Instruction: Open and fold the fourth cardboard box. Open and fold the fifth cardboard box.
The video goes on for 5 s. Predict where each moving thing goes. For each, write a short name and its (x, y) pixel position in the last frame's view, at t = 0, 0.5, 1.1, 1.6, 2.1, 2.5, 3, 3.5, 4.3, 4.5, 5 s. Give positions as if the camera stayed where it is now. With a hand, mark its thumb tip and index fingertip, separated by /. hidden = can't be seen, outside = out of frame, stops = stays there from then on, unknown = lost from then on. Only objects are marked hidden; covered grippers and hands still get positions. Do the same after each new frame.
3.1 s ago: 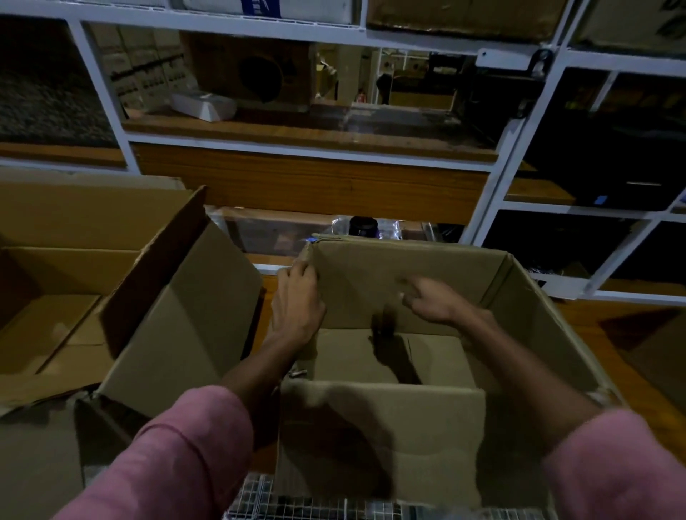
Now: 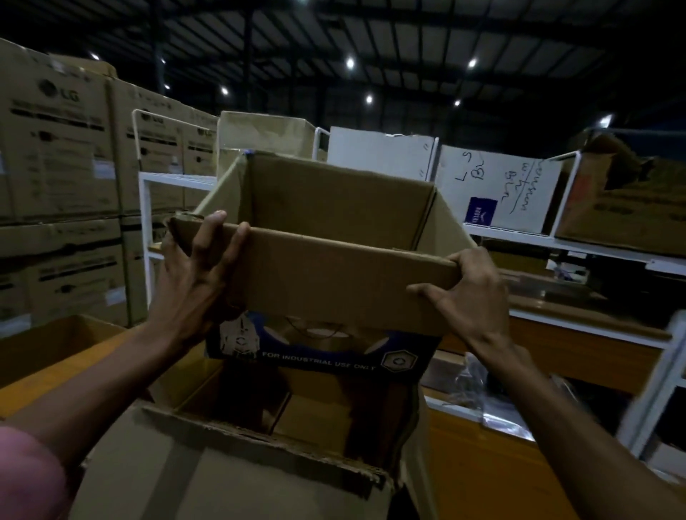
open cardboard box with blue print: hidden (302, 271) (300, 345) (285, 352) (276, 362) (395, 346) stops

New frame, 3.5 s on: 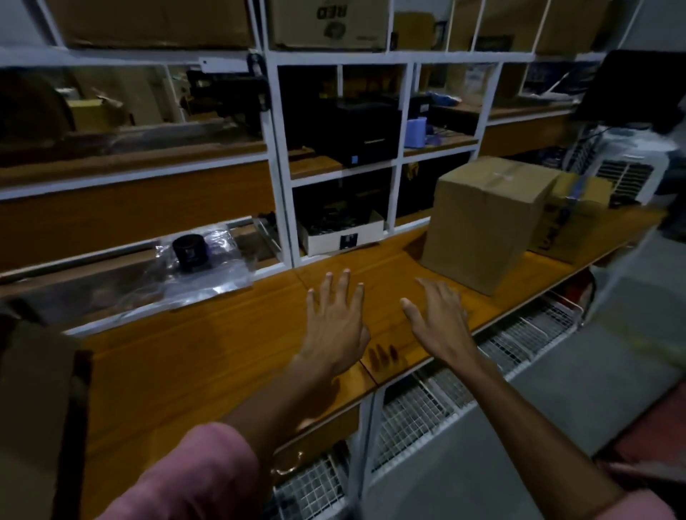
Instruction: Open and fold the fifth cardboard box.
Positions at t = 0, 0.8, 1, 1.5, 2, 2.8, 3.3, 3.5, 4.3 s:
plain brown cardboard box with small black logo: (488, 223) (514, 221) (520, 217) (510, 213) (450, 243) (390, 276) (318, 310) (271, 317) (214, 306)
left hand: (368, 324)/(361, 280) (485, 251)/(475, 222) (483, 239)/(475, 211) (469, 228)/(462, 206) (422, 233)/(402, 223) (342, 250)/(307, 228) (298, 277)/(271, 278) (255, 280)/(230, 283) (207, 290)/(194, 289)
right hand: (405, 298)/(417, 281) (508, 205)/(518, 192) (500, 206)/(504, 203) (467, 251)/(460, 254) (460, 251)/(459, 242) (409, 242)/(402, 233) (360, 263)/(362, 245) (326, 270)/(333, 252) (302, 259)/(322, 278)

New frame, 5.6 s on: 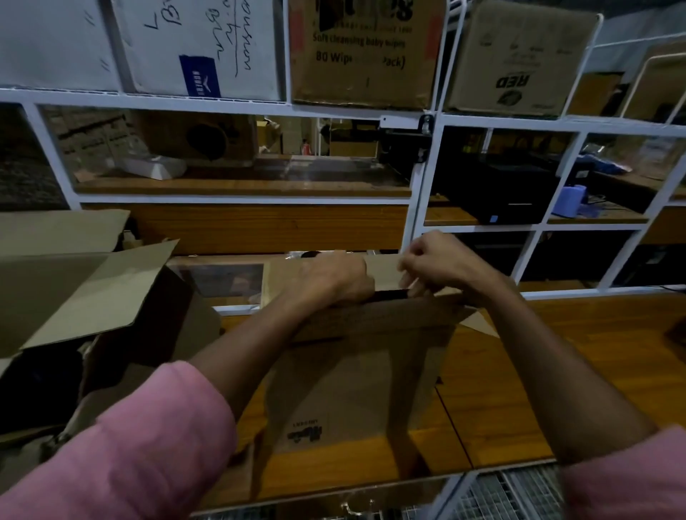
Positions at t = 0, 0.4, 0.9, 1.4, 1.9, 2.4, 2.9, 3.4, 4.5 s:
plain brown cardboard box with small black logo: (359, 348) (354, 348) (363, 347) (356, 348) (350, 349) (353, 337) (361, 335) (350, 340) (360, 366)
left hand: (368, 275)/(355, 286) (361, 357)/(366, 337) (378, 314)/(362, 295) (278, 319)/(270, 308) (284, 315)/(277, 293) (325, 286)/(320, 253) (326, 286)/(320, 254) (331, 290)/(328, 282) (305, 403)/(287, 335)
right hand: (400, 258)/(399, 265) (389, 355)/(380, 344) (393, 354)/(389, 350) (390, 355)/(391, 352) (375, 317)/(374, 336) (353, 273)/(359, 241) (353, 274)/(352, 268) (352, 280)/(350, 263) (424, 376)/(443, 341)

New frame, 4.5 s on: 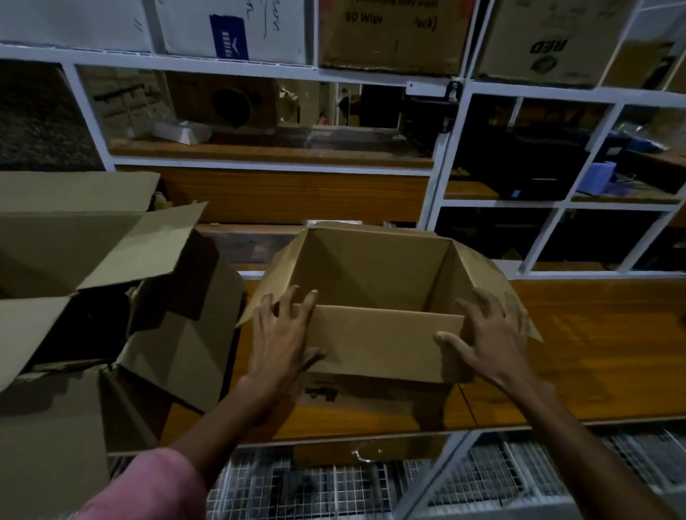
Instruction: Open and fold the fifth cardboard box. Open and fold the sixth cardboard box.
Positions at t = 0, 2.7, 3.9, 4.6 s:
plain brown cardboard box with small black logo: (381, 319) outside outside hidden
left hand: (327, 352)/(311, 291) outside (279, 362)/(295, 307) (513, 384)/(526, 336)
right hand: (439, 333)/(459, 304) outside (305, 346)/(326, 325) (590, 404)/(595, 392)

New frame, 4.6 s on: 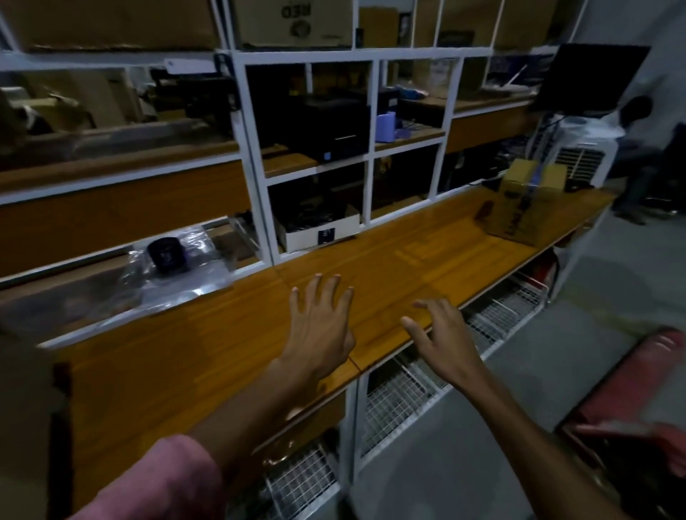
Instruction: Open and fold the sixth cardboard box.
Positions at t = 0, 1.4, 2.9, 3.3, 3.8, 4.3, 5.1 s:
small yellow baby wash box: (525, 202) (525, 202) (501, 198) (475, 207) (451, 223) (419, 240) (223, 329)
left hand: (353, 328)/(350, 281) (473, 240)/(464, 218) (502, 196)/(489, 178) (488, 198)/(473, 182) (442, 201)/(416, 192) (404, 226)/(384, 225) (153, 336)/(135, 339)
right hand: (405, 316)/(412, 303) (485, 221)/(483, 216) (504, 215)/(501, 215) (506, 209)/(506, 205) (489, 206)/(485, 205) (448, 214)/(434, 204) (253, 303)/(247, 284)

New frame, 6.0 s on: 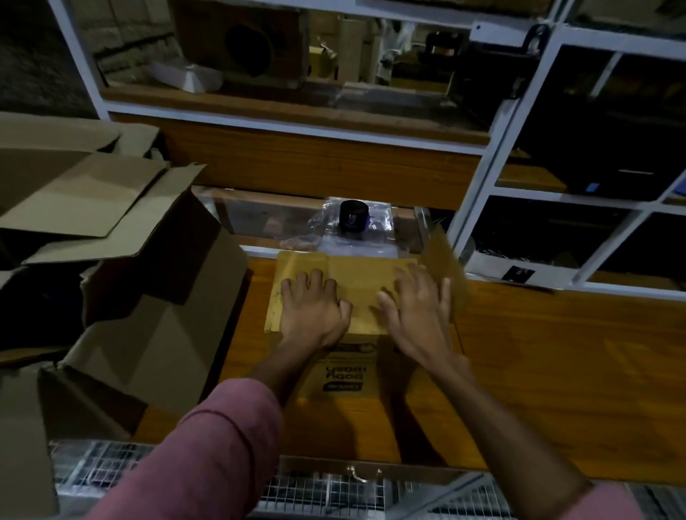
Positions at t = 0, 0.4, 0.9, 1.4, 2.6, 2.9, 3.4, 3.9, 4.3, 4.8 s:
small yellow baby wash box: (354, 322) (351, 316) (351, 316) (359, 316) (358, 317) (360, 314) (367, 313) (370, 314) (378, 324) (380, 326)
left hand: (344, 300)/(326, 291) (344, 300)/(325, 293) (347, 298)/(327, 292) (353, 275)/(338, 275) (356, 336)/(358, 326) (367, 331)/(360, 326) (346, 330)/(342, 330) (347, 329)/(332, 335) (311, 302)/(301, 279) (305, 318)/(296, 283)
right hand: (383, 293)/(397, 273) (437, 297)/(430, 308) (433, 295)/(427, 312) (408, 276)/(412, 271) (374, 339)/(375, 342) (374, 337)/(378, 340) (390, 343)/(379, 335) (365, 348)/(375, 339) (375, 359)/(381, 346) (380, 361)/(386, 357)

